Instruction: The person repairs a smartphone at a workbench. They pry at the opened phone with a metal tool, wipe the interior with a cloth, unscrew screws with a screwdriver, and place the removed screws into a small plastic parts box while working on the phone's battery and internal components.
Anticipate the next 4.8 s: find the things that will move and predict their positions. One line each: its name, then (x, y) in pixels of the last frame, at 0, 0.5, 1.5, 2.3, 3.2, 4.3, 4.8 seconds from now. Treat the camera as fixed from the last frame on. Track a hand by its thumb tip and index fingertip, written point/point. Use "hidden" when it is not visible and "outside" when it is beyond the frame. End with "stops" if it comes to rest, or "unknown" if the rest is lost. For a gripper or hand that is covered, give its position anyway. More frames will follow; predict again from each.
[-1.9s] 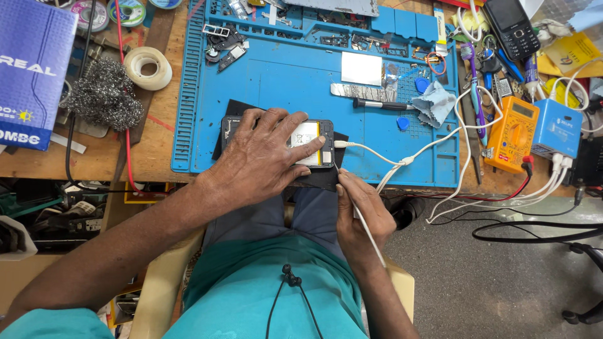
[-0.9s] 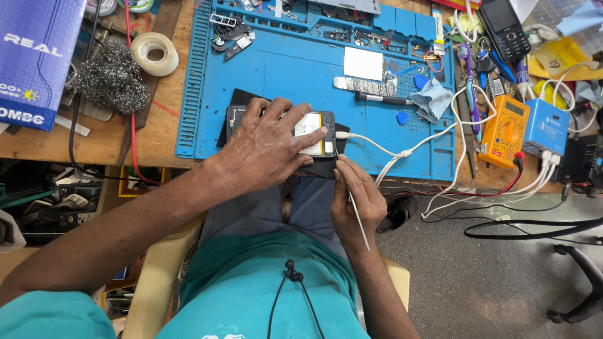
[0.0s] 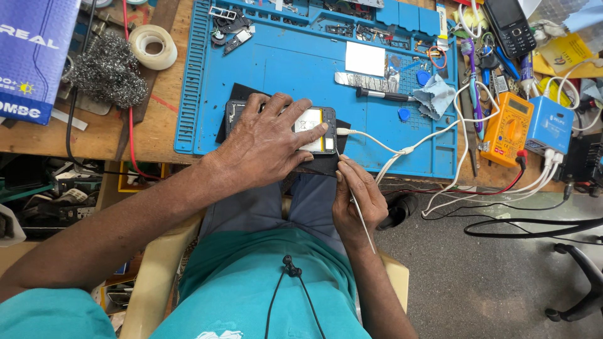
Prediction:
opened smartphone: (282, 128) (281, 128) (240, 119) (273, 125) (272, 128) (280, 130) (281, 132)
metal tweezers: (357, 205) (362, 202) (350, 205) (355, 207) (358, 201) (353, 191) (351, 190)
left hand: (306, 158)/(324, 125) (307, 157)/(323, 125) (289, 142)/(285, 131) (313, 156)/(323, 132) (316, 158)/(323, 139) (321, 162)/(320, 114) (323, 162)/(322, 114)
right hand: (339, 171)/(341, 163) (342, 169)/(345, 158) (332, 184)/(338, 175) (332, 176)/(340, 163) (334, 168)/(339, 159) (336, 157)/(337, 146) (336, 153)/(340, 140)

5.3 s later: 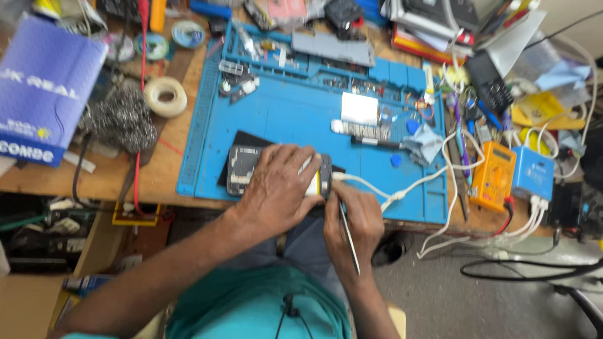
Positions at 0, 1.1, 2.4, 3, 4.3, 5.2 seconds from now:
metal tweezers: (347, 234) (350, 214) (351, 213) (349, 245) (437, 115) (437, 115)
light blue cloth: (423, 144) (423, 144) (423, 144) (423, 144) (460, 151) (343, 129)
left hand: (319, 202)/(319, 158) (320, 201)/(319, 155) (320, 198)/(315, 157) (321, 205)/(316, 161) (299, 200)/(306, 160) (302, 201)/(309, 169)
right hand: (334, 187)/(336, 176) (336, 177)/(337, 167) (331, 174)/(331, 163) (335, 194)/(337, 182) (469, 145)/(463, 139) (354, 143)/(345, 132)

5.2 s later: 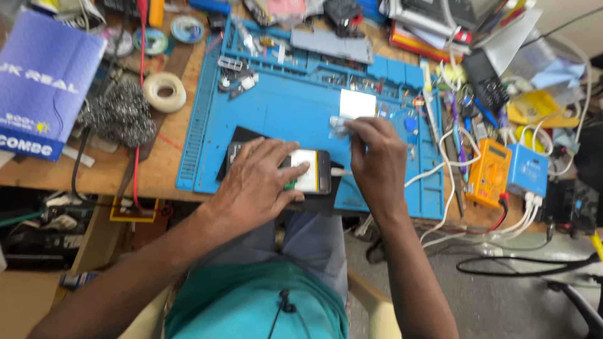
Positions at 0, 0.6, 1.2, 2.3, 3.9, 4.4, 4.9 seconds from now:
light blue cloth: (341, 125) (318, 193) hidden (376, 168) stops
black and silver screwdriver: (377, 141) (377, 141) (374, 146) (475, 121) hidden hidden (417, 153)
left hand: (301, 197)/(307, 165) (298, 195)/(305, 166) (272, 192)/(281, 165) (297, 153)/(341, 117) outside outside unknown
right hand: (352, 140)/(343, 128) (338, 211)/(320, 187) (392, 160)/(378, 143) (459, 121)/(458, 115) unknown

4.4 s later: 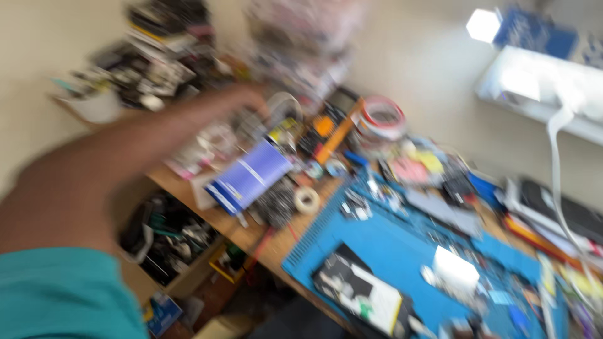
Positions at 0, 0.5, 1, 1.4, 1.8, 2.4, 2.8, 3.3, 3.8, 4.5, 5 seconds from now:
black and silver screwdriver: hidden outside (476, 314) (432, 272) (472, 272) (501, 291) (480, 276) (460, 265) (486, 272) (432, 264) (478, 320)

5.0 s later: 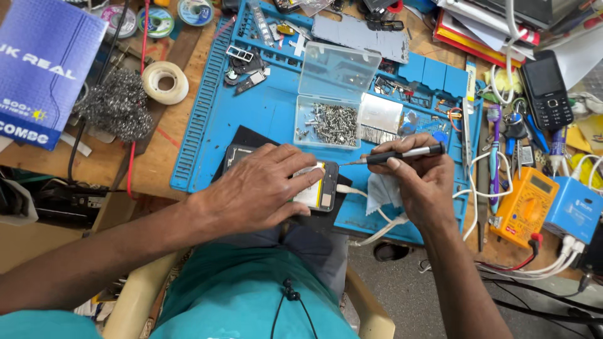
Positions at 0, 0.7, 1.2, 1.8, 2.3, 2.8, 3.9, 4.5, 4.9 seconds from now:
black and silver screwdriver: (403, 154) (396, 145) (397, 147) (385, 155) (365, 158) (371, 160) (367, 159) (468, 158) (455, 120)
right hand: (390, 160)/(400, 147) (385, 153)/(396, 139) (388, 153)/(399, 142) (371, 163)/(382, 148) (350, 163)/(364, 126) (350, 160)/(370, 127) (341, 163)/(363, 127) (419, 154)/(512, 140) (430, 121)/(515, 91)

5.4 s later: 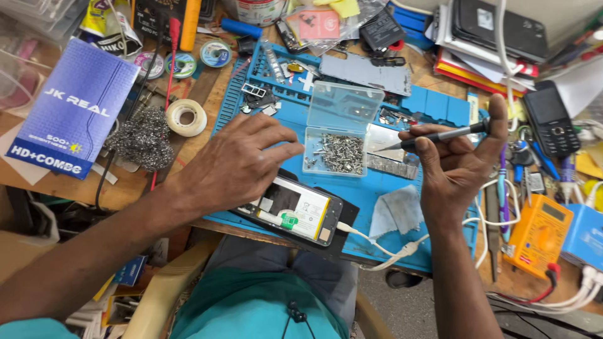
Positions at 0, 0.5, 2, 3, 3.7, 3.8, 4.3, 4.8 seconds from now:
opened smartphone: (288, 209) (288, 209) (288, 209) (287, 200) (288, 199) (287, 200) (286, 196) (285, 195)
black and silver screwdriver: (443, 136) (394, 131) (416, 152) (344, 189) (337, 182) (339, 182) (328, 158) (321, 160)
left hand: (277, 164)/(300, 149) (286, 159)/(310, 149) (344, 174)/(346, 160) (257, 207)/(257, 152) (261, 212)/(265, 177) (261, 212)/(263, 172) (265, 213)/(255, 150) (267, 212)/(255, 150)
right hand: (418, 136)/(496, 103) (372, 139)/(415, 100) (409, 155)/(452, 124) (334, 190)/(371, 170) (328, 183)/(360, 169) (330, 183)/(361, 168) (322, 158)/(348, 147) (316, 161)/(342, 149)

